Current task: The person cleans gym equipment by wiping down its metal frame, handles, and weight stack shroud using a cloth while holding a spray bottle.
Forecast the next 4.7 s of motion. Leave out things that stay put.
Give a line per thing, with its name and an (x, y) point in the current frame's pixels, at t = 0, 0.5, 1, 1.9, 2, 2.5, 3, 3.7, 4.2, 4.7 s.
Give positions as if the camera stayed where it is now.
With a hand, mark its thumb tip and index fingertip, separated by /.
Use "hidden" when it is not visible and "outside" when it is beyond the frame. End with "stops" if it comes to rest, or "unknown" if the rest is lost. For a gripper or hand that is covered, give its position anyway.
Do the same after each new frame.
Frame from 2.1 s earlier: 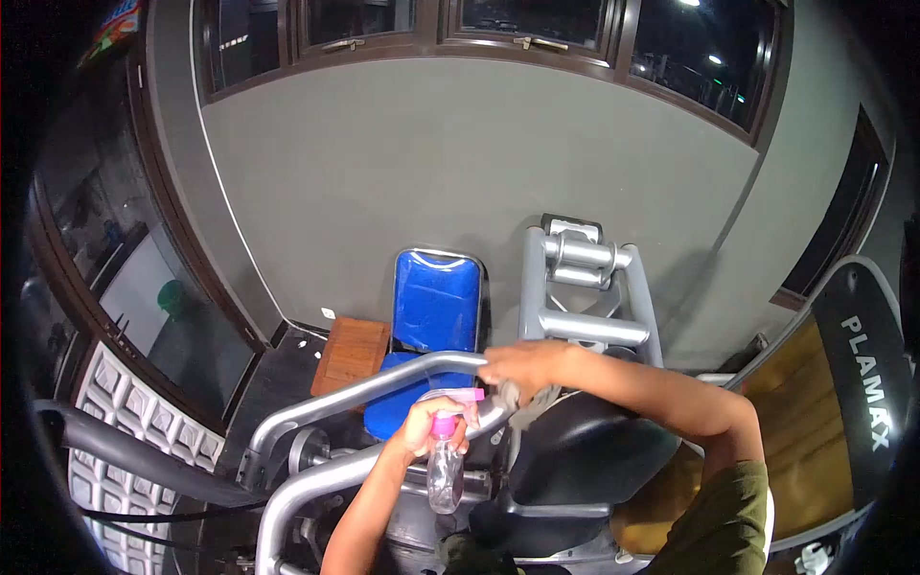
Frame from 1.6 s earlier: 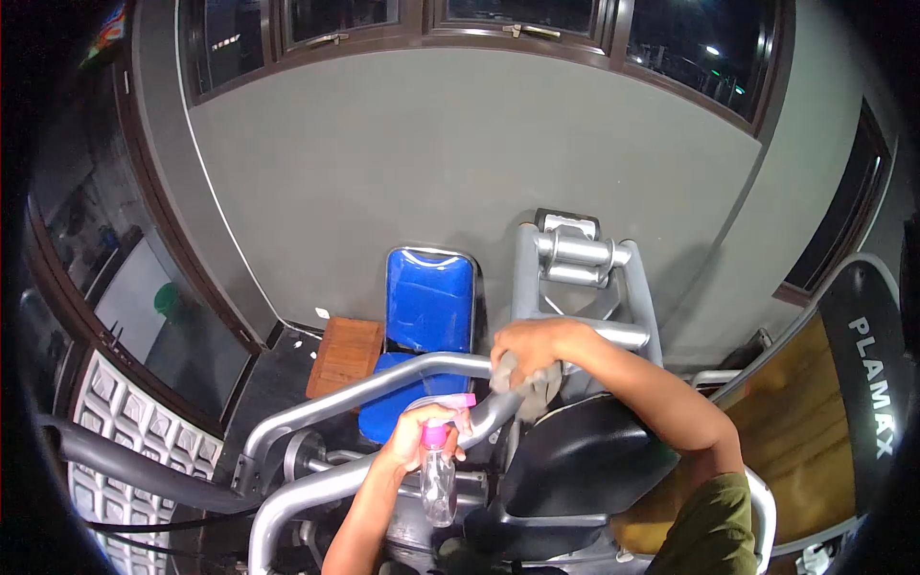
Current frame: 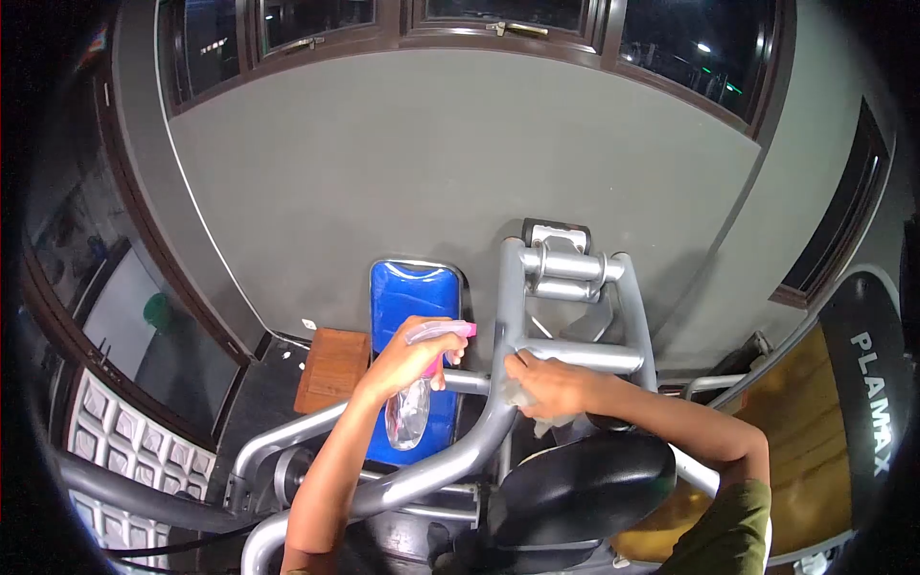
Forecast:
clear spray bottle with pink nozzle: (415, 392) (436, 380) (428, 379) (445, 365) (449, 364) (446, 360) (416, 362) (400, 368) (264, 432) (163, 563)
grey cleaning cloth: (538, 405) (551, 320) (504, 358) (512, 336) (519, 298) (513, 289) (485, 302) (484, 347) (374, 402) (241, 508)
left hand: (461, 342)/(469, 340) (480, 332)/(480, 342) (458, 331)/(461, 338) (471, 320)/(475, 328) (474, 319)/(478, 328) (472, 312)/(475, 323) (446, 309)/(448, 321) (428, 316)/(439, 319) (284, 377)/(305, 370) (149, 523)/(160, 513)
right hand: (526, 410)/(515, 372) (531, 309)/(530, 282) (508, 372)/(489, 363) (517, 335)/(495, 328) (521, 295)/(508, 278) (512, 292)/(505, 279) (494, 311)/(495, 298) (460, 357)/(476, 346) (340, 411)/(356, 409) (210, 516)/(219, 498)

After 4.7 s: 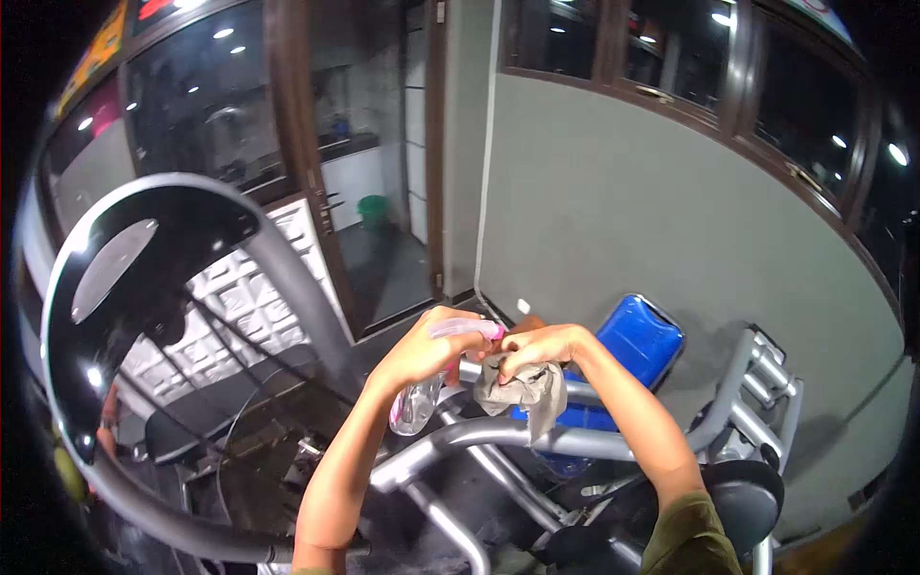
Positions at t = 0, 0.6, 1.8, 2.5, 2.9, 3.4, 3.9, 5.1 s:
clear spray bottle with pink nozzle: (425, 384) (213, 573) outside outside outside outside stops
grey cleaning cloth: (525, 390) (277, 505) (197, 513) outside outside outside outside (243, 539)
left hand: (483, 343)/(493, 344) (207, 536)/(217, 539) (186, 573)/outside outside outside outside outside outside
right hand: (498, 378)/(490, 373) (255, 470)/(249, 469) (179, 490)/(180, 504) (236, 547)/(231, 544) (287, 570)/(279, 573) outside/(279, 558) outside/(256, 556) (226, 520)/(227, 519)

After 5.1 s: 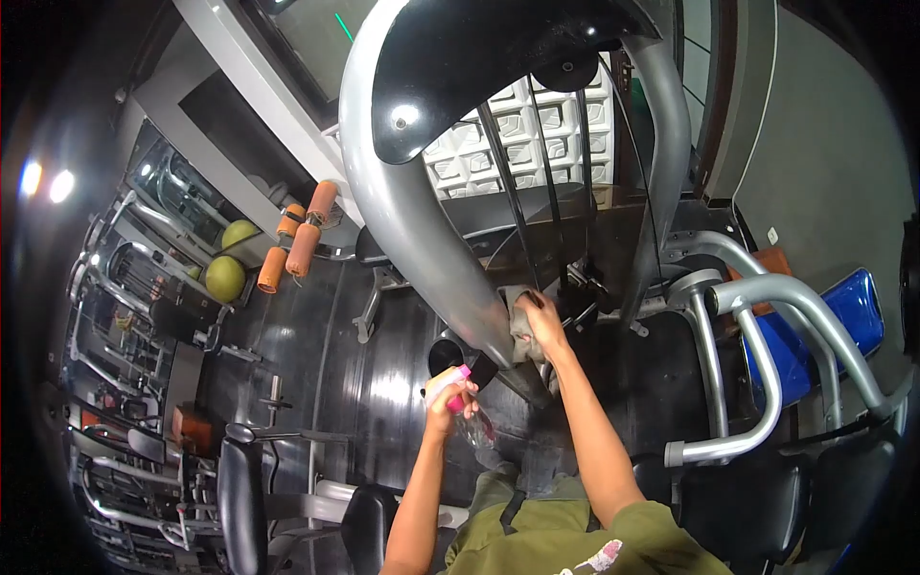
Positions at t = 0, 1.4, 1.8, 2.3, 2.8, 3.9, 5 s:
grey cleaning cloth: (523, 326) (526, 394) (525, 340) (526, 369) (508, 389) (527, 408) (530, 404)
right hand: (517, 298)/(512, 300) (526, 369)/(538, 357) (526, 330)/(525, 316) (525, 363)/(533, 350) (511, 380)/(522, 377) (534, 378)/(543, 376) (535, 383)/(541, 381)

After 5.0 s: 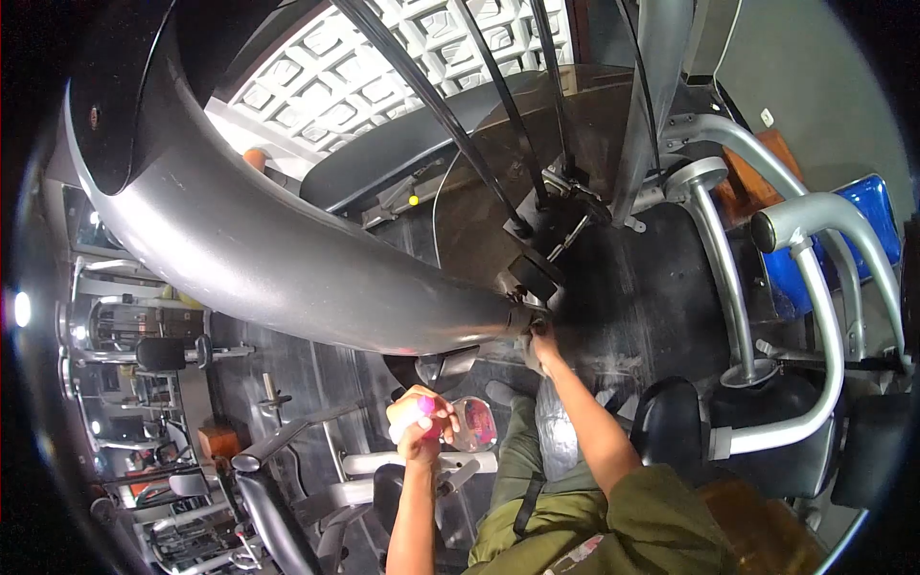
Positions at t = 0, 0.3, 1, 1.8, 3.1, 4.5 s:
clear spray bottle with pink nozzle: (453, 423) (454, 423) (519, 419) (530, 376) (531, 372) (520, 380)
grey cleaning cloth: (530, 349) (515, 380) (600, 350) (604, 341) (525, 260) (516, 265)
left hand: (421, 423)/(440, 411) (423, 421)/(442, 409) (528, 386)/(523, 389) (542, 342)/(532, 344) (537, 338)/(533, 336) (527, 341)/(526, 344)
right hand: (532, 324)/(537, 318) (523, 346)/(521, 334) (604, 322)/(599, 304) (606, 322)/(612, 296) (519, 265)/(520, 245) (513, 268)/(506, 253)

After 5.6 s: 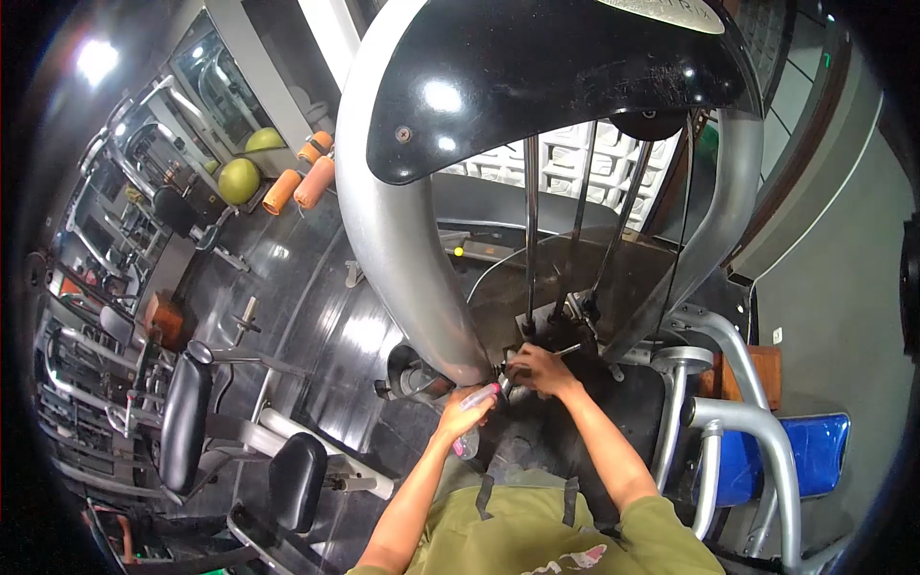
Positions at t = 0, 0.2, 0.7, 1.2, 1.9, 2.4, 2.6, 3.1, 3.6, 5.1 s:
clear spray bottle with pink nozzle: (471, 423) (471, 422) (472, 422) (471, 422) (472, 422) (469, 426) (467, 425) (433, 419) (420, 415) (421, 418)
grey cleaning cloth: (520, 371) (510, 363) (540, 368) (523, 348) (515, 372) (521, 348) (530, 369) (510, 357) (453, 357) (472, 349)
left hand: (493, 399)/(495, 398) (493, 398)/(494, 399) (492, 399)/(494, 399) (492, 399)/(493, 396) (491, 399)/(493, 399) (488, 399)/(489, 399) (485, 401)/(484, 405) (436, 390)/(437, 399) (414, 384)/(417, 379) (410, 381)/(418, 385)
right hand: (515, 377)/(511, 364) (507, 366)/(505, 352) (538, 363)/(539, 352) (521, 351)/(518, 340) (513, 381)/(511, 367) (524, 338)/(524, 329) (552, 331)/(546, 327) (528, 361)/(525, 315) (451, 368)/(446, 348) (469, 361)/(467, 340)

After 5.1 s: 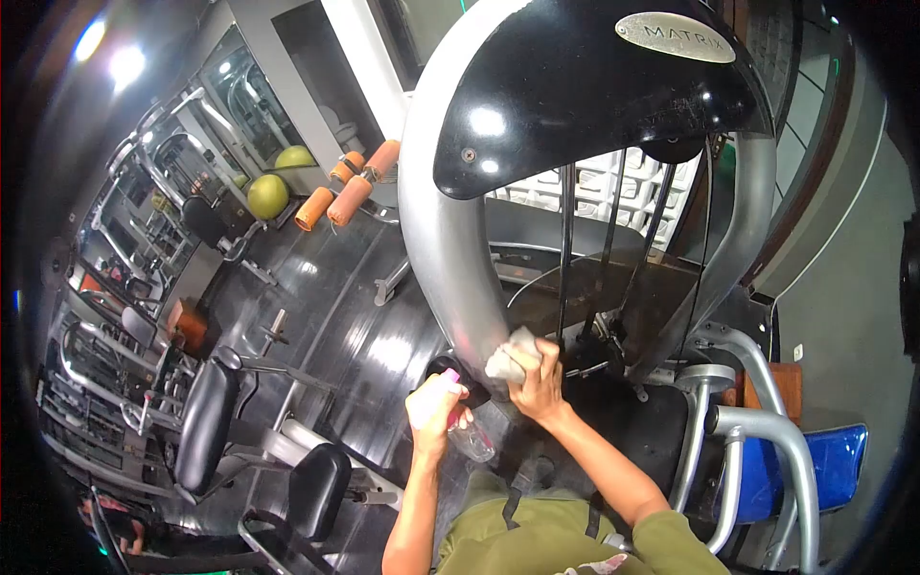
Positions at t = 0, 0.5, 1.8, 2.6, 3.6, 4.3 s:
clear spray bottle with pink nozzle: (463, 421) (437, 420) (373, 417) (409, 396) (428, 403) (408, 393)
grey cleaning cloth: (512, 358) (469, 379) (479, 372) (516, 343) (498, 302) (483, 288)
left hand: (454, 385)/(461, 390) (426, 382)/(436, 387) (390, 391)/(398, 398) (425, 365)/(431, 373) (428, 354)/(437, 363) (413, 355)/(417, 359)
right hand: (508, 370)/(509, 348) (487, 386)/(463, 373) (478, 384)/(473, 357) (518, 314)/(521, 319) (486, 300)/(505, 266) (484, 304)/(478, 265)

